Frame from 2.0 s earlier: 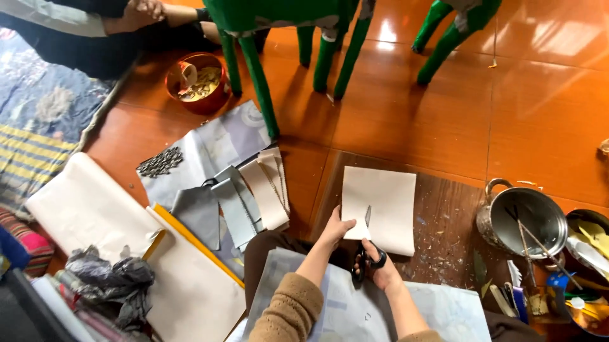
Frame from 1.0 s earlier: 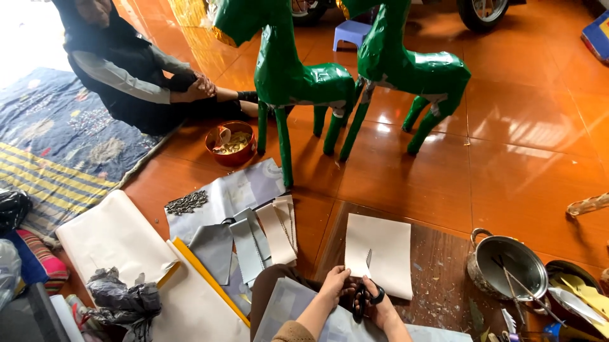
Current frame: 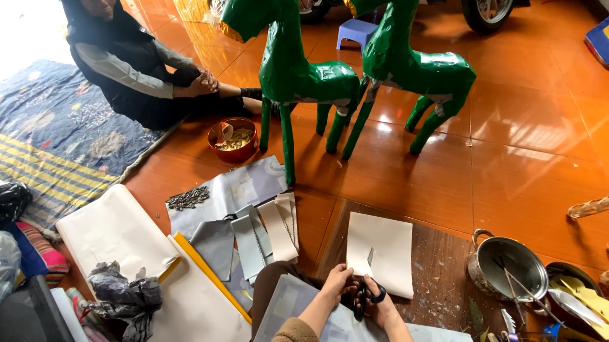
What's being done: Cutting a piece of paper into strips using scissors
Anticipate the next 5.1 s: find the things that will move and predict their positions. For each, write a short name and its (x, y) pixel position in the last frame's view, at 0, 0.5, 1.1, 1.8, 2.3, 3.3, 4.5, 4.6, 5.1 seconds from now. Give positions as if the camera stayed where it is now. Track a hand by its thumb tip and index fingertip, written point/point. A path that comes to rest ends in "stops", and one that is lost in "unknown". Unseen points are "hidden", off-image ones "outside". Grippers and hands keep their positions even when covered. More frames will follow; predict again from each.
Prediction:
left hand: (352, 267)/(353, 268) (353, 268)/(354, 267) (353, 268)/(354, 268) (353, 270)/(354, 269) (355, 270)/(354, 268) (353, 283)/(353, 269) (355, 261)/(350, 237) stops

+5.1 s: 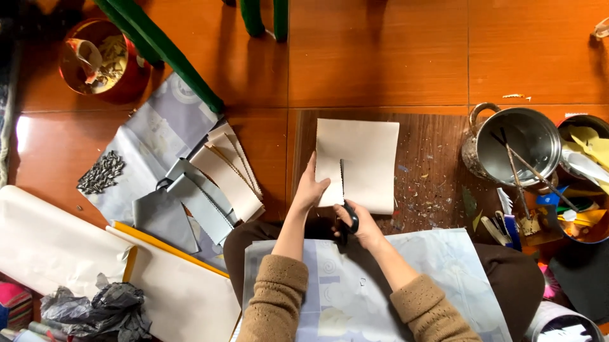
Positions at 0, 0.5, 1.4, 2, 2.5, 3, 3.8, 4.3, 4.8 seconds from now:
folded white paper sheet: (357, 164) (356, 176) (358, 192) (357, 196) stops
left hand: (329, 182)/(313, 152) (326, 188)/(312, 160) (327, 209)/(313, 178) (324, 213)/(310, 182) stops
right hand: (332, 205)/(333, 209) (328, 195)/(330, 202) (331, 205)/(331, 192) (329, 209)/(331, 192) (328, 207)/(332, 190) (329, 205)/(337, 186) (328, 209)/(332, 192) stops

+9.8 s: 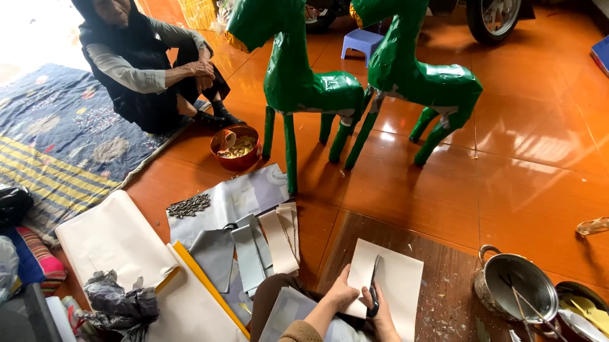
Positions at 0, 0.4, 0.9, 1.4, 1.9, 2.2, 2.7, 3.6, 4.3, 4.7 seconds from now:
right hand: (363, 286)/(364, 277) (363, 284)/(363, 277) (364, 285)/(366, 276) (364, 285)/(367, 278) (364, 287)/(366, 278) (364, 288)/(364, 278) (363, 288)/(364, 281) (365, 290)/(371, 283) (365, 285)/(372, 277) (359, 273)/(372, 272)

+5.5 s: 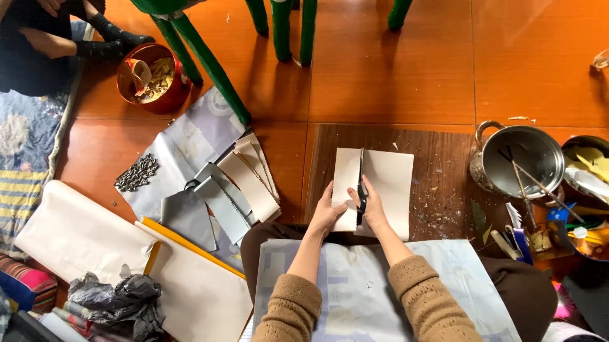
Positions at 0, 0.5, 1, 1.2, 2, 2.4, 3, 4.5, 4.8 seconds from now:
white paper strip with zigzag edge: (346, 188) (347, 188) (342, 189) (342, 189) (327, 188) stops
left hand: (345, 206)/(331, 181) (347, 206)/(331, 179) (340, 211)/(328, 182) (340, 210)/(327, 183) (327, 206)/(311, 184) stops
right hand: (346, 189)/(363, 176) (348, 180)/(363, 168) (341, 184)/(355, 166) (343, 184)/(358, 165) stops

